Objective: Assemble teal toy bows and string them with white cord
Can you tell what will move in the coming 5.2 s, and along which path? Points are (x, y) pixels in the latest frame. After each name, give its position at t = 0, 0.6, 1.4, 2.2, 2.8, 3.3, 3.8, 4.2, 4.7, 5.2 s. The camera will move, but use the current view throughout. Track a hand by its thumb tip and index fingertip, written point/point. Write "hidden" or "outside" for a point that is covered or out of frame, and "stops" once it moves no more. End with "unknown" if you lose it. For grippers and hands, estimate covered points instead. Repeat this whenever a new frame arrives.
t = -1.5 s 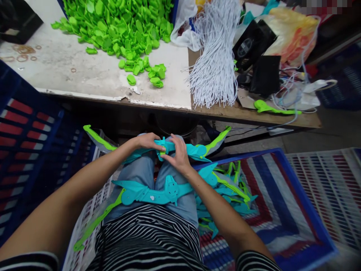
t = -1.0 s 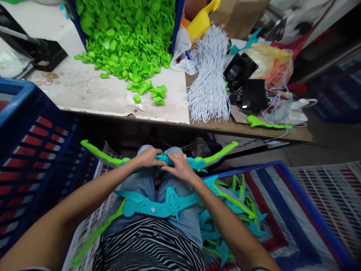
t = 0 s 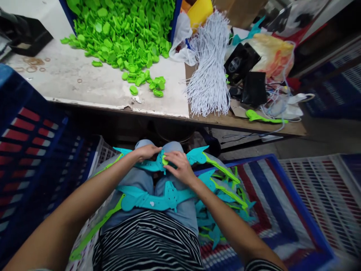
teal toy bow with green tips: (170, 197) (170, 197) (172, 195) (167, 190) (167, 184) (166, 183) (168, 186) (161, 197) stops
small green plastic cap: hidden hidden (155, 89) (174, 110) (167, 189) (166, 191) (166, 197) hidden hidden hidden
small green plastic cap: hidden hidden hidden hidden hidden hidden hidden (160, 92) (170, 103) (163, 163)
left hand: (166, 148)/(160, 156) (167, 156)/(163, 156) (168, 184)/(169, 173) (162, 200)/(165, 190) (169, 181)/(164, 183) (172, 188)/(161, 185) (168, 192)/(163, 184) (159, 207)/(163, 186) (166, 187)/(164, 178) (166, 182)/(160, 186)
right hand: (163, 164)/(161, 158) (161, 164)/(162, 153) (153, 89)/(154, 88) (171, 113)/(169, 108) (167, 195)/(164, 188) (164, 193)/(167, 179) (168, 188)/(168, 173) (159, 96)/(159, 93) (175, 100)/(175, 103) (162, 164)/(161, 158)

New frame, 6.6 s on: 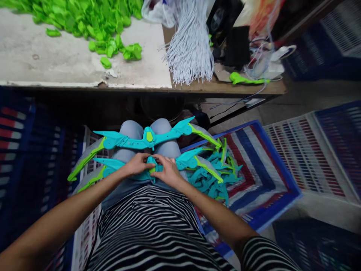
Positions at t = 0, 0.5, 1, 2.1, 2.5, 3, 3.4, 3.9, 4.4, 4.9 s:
teal toy bow with green tips: (151, 167) (144, 168) (144, 168) (134, 168) (134, 169) (144, 172) stops
small green plastic cap: (152, 171) (143, 169) stops
white cord: hidden hidden hidden (186, 122) (184, 124) (175, 141) (165, 158) (151, 184) stops
white cord: hidden hidden hidden (210, 119) (203, 123) (212, 123) (193, 153) (203, 138) (204, 145) (209, 147)
left hand: (155, 165)/(155, 162) (148, 146)/(146, 139) (147, 142)/(145, 131) (205, 181)/(207, 182) (208, 179)/(212, 183) unknown
right hand: (149, 175)/(150, 158) (203, 80)/(203, 78) (213, 89)/(211, 84) (215, 181)/(212, 183) (217, 180)/(214, 180) (219, 181)/(218, 183) (222, 176)/(219, 177) (223, 149)/(220, 149) (217, 150)/(214, 150) (215, 151)/(221, 144)

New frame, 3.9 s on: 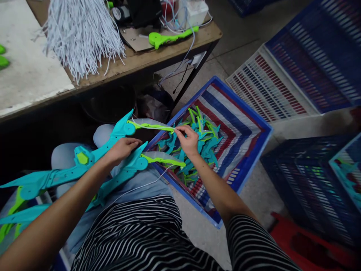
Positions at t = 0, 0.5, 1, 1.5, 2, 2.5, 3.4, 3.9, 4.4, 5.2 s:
teal toy bow with green tips: (84, 160) (84, 160) (83, 158) (90, 157) (101, 150) (100, 148) (96, 147) (97, 147) (75, 167) (68, 163)
white cord: (152, 126) (159, 134) (160, 137) (159, 131) (93, 156) (136, 155) (73, 174) (73, 168) (73, 176) (61, 172)
left hand: (143, 141)/(144, 143) (170, 138)/(170, 138) (140, 138)/(142, 142) (132, 143)/(134, 146) outside outside/(30, 216) outside outside outside outside
right hand: (175, 129)/(173, 130) (172, 132)/(170, 133) (170, 134)/(174, 123) (170, 129)/(175, 116) (167, 129)/(169, 119) (74, 169)/(60, 162) (61, 166)/(66, 158) (65, 164)/(67, 156) outside outside

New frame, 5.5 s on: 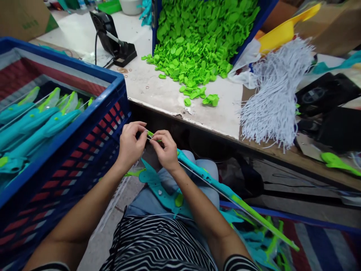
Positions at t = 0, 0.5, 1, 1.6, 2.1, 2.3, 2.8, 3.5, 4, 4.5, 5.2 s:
teal toy bow with green tips: (178, 202) (178, 202) (178, 202) (178, 202) (178, 202) (178, 202) (178, 202) (181, 205) (188, 217) (196, 232) (193, 230)
white cord: (167, 214) (167, 214) (167, 214) (167, 214) (167, 214) (167, 214) (167, 214) (165, 215) (187, 243) (164, 248) (159, 232)
white cord: (200, 179) (223, 194) (220, 192) (227, 182) (227, 182) (226, 185) (211, 192) stops
left hand: (148, 132)/(148, 133) (153, 133)/(152, 134) (152, 130)/(151, 133) (153, 136)/(155, 137) (155, 138)/(158, 140) (160, 138)/(162, 142) (128, 174)/(130, 171) (146, 221)/(148, 224) (145, 202)/(142, 212) (124, 200)/(126, 196) (119, 176)/(119, 177)
right hand: (150, 140)/(150, 144) (154, 130)/(148, 131) (153, 132)/(148, 132) (157, 133)/(152, 137) (161, 133)/(158, 138) (165, 136)/(163, 141) (161, 158)/(156, 155) (132, 179)/(127, 166) (142, 182)/(134, 169) (149, 188)/(144, 171) (149, 187)/(145, 172)

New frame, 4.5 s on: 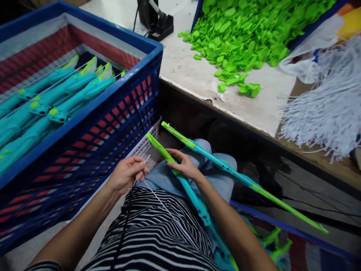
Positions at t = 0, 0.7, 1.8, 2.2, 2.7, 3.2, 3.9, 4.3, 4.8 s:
teal toy bow with green tips: (203, 214) (200, 211) (194, 215) (192, 214) (193, 213) (191, 212) (190, 210) (190, 214) (188, 213)
white cord: (172, 216) (164, 202) (159, 207) (160, 209) (176, 219) (173, 216) (174, 212) (166, 209) (165, 208)
left hand: (149, 163)/(148, 163) (146, 143)/(144, 145) (141, 153)/(143, 147) (145, 152)/(143, 149) (148, 138)/(149, 138) (144, 132)/(143, 134) (145, 136)/(146, 136) (148, 144)/(146, 147) (146, 145)/(147, 146)
right hand: (166, 164)/(163, 149) (166, 164)/(164, 150) (154, 159)/(148, 151) (145, 146)/(147, 151) (148, 146)/(146, 149) (147, 135)/(142, 135) (146, 134)/(143, 138) (149, 141)/(148, 146) (155, 145)/(149, 143)

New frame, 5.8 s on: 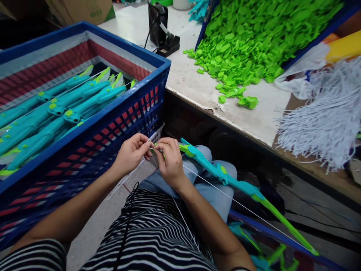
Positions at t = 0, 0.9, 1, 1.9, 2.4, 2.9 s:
teal toy bow with green tips: (222, 174) (222, 174) (222, 174) (222, 174) (224, 175) (230, 184)
teal toy bow with green tips: (193, 213) (195, 211) (195, 212) (195, 214) (204, 219) (210, 211)
small green plastic cap: (223, 169) (223, 169) (223, 169) (223, 169) (224, 180) (225, 189)
white cord: (178, 209) (180, 207) (180, 208) (173, 207) (174, 210) (211, 193)
white cord: (235, 201) (235, 201) (235, 201) (235, 201) (222, 195) (242, 171)
left hand: (158, 142)/(151, 144) (155, 143)/(155, 143) (155, 147)/(155, 145) (155, 152)/(156, 154) (149, 178)/(154, 177) (194, 196)/(201, 191)
right hand: (156, 149)/(153, 151) (156, 142)/(151, 143) (156, 143)/(152, 146) (158, 149)/(155, 152) (203, 167)/(208, 158) (215, 180)/(211, 173)

